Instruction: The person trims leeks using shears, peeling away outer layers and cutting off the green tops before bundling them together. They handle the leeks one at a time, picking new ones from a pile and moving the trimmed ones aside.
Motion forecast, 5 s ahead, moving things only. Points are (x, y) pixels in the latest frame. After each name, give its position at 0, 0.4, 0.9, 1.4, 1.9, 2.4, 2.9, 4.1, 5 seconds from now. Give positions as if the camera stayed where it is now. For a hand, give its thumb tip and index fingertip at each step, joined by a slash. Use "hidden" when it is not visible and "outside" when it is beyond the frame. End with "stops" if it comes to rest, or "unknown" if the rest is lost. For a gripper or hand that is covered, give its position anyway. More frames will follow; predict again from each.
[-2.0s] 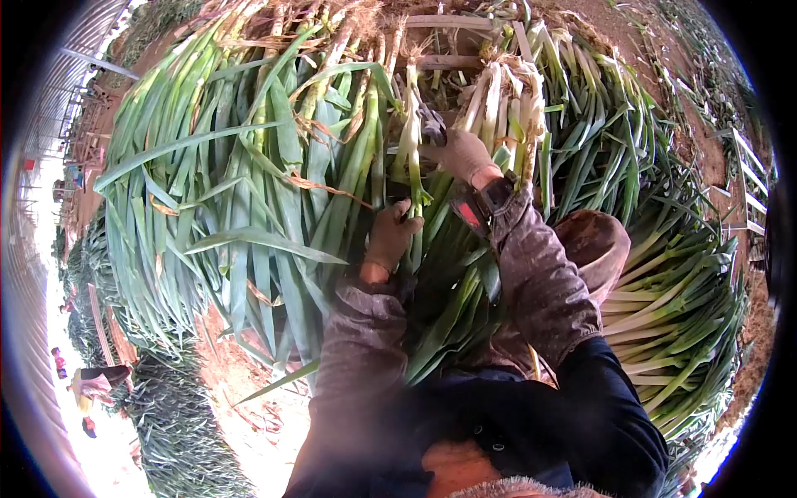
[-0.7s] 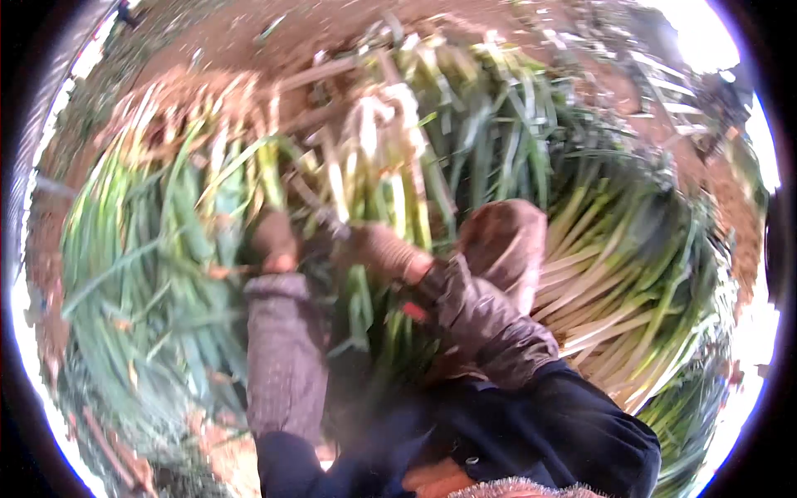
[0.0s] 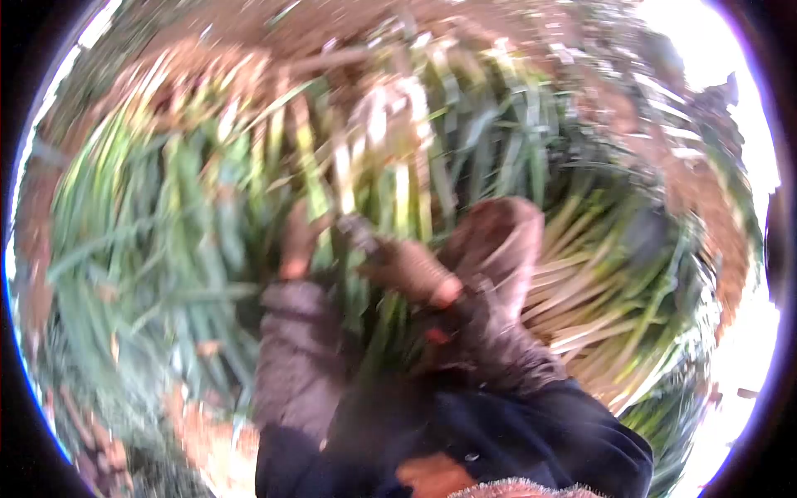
metal shears: (355, 232) (354, 252) (329, 195) (317, 148) (351, 161) (307, 215) (347, 231) (318, 204) (323, 207)
single leek: hidden (256, 197) (256, 197) (256, 197) (256, 197) (255, 178) (316, 212) (307, 216) (308, 204)
left hand: (330, 216)/(315, 200) (324, 223)/(316, 225) (324, 226)/(319, 224) (326, 228)/(316, 224) (346, 235)/(334, 228) (257, 201)/(248, 190) (340, 266)/(324, 252) (330, 246)/(315, 243) (300, 218)/(288, 208)
right hand: (356, 273)/(370, 252) (362, 290)/(377, 271) (326, 225)/(353, 219) (313, 171)/(339, 168) (347, 185)/(368, 185) (315, 249)/(332, 238) (354, 273)/(368, 254) (317, 235)/(342, 229) (323, 239)/(346, 231)

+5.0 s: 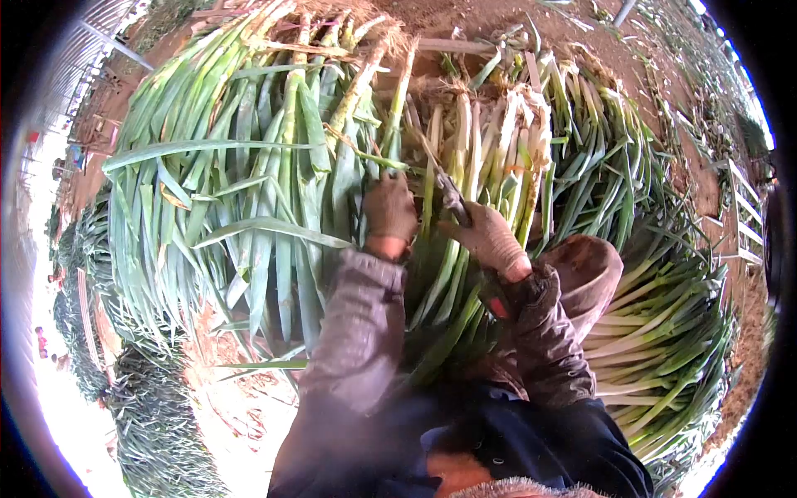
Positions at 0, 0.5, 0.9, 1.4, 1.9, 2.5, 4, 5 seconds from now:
metal shears: (448, 193) (476, 214) (461, 262) (441, 228) (432, 172) (433, 119) (580, 306) (578, 367)
single leek: (392, 143) (425, 170) (413, 193) (410, 197) (408, 179) (411, 168) (436, 185) (436, 185)
left hand: (412, 193)/(402, 180) (422, 206)/(419, 193) (405, 201)/(403, 208) (391, 195)/(390, 210) (407, 204)/(397, 211) (397, 216)/(408, 198) (445, 243)/(430, 230) (181, 3)/(125, 16)
right hand: (441, 225)/(460, 223) (457, 251)/(476, 243) (448, 288)/(464, 276) (435, 251)/(456, 243) (422, 193)/(452, 199) (436, 150)/(430, 135) (512, 311)/(534, 283) (511, 370)/(537, 334)

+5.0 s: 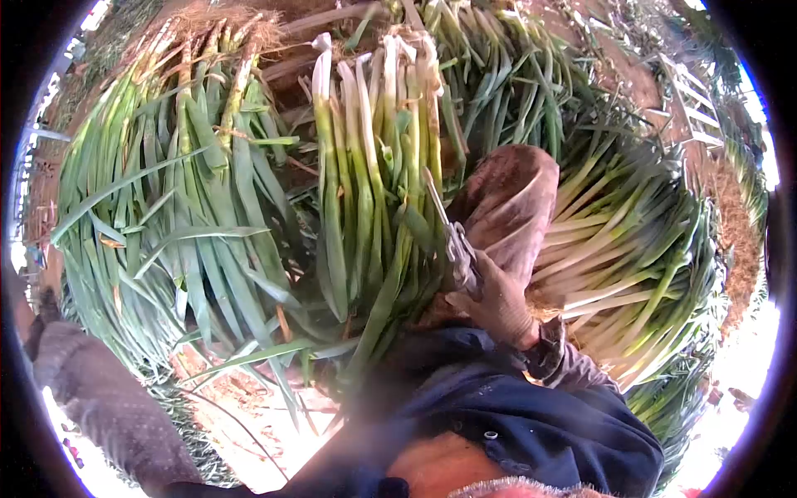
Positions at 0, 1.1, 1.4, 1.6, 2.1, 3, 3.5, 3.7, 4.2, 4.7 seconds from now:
metal shears: (456, 247) (472, 273) stops
bunch of peeled leeks: (374, 174) (373, 154) (353, 62) outside (503, 64) stops
bunch of unpeeled leeks with roots: (209, 143) (209, 143) (209, 143) (209, 143) (209, 143) (209, 143) (209, 143) (203, 115) (207, 123) (233, 120)
right hand: (450, 296)/(468, 251) (398, 164)/(384, 161) (413, 39)/(391, 35) outside (585, 52)/(580, 52) (347, 185)/(334, 187) (209, 162)/(238, 131) (227, 149)/(250, 115) (241, 117)/(246, 107) (266, 131)/(259, 135)

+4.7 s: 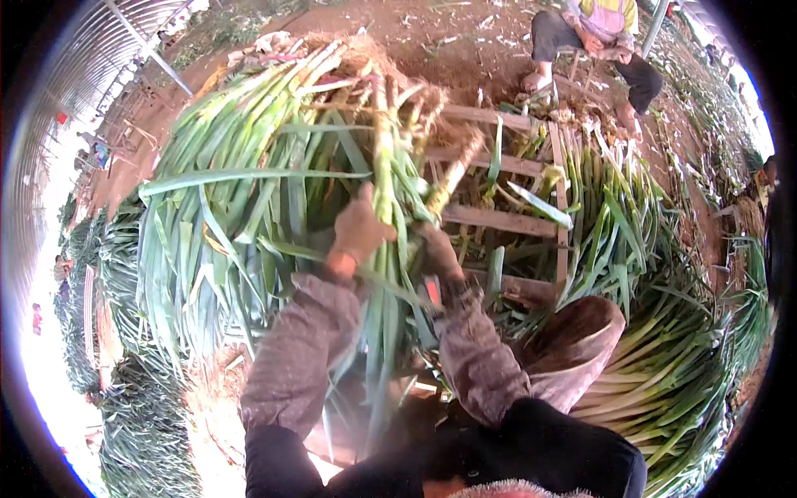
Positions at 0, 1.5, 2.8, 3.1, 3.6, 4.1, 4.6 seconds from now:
metal shears: (583, 439) (583, 439) hidden hidden (544, 474) (560, 486) (578, 497)
bunch of unpeeled leeks with roots: (398, 205) (429, 253) stops
left hand: (393, 231)/(370, 187) (402, 299)/(410, 264) (526, 361)/(531, 353) (553, 379)/(562, 373) (554, 402)/(550, 403) unknown
right hand: (415, 223)/(403, 219) (497, 317)/(504, 303) (513, 324)/(531, 319) (609, 311)/(571, 277) (709, 219)/(693, 239) unknown

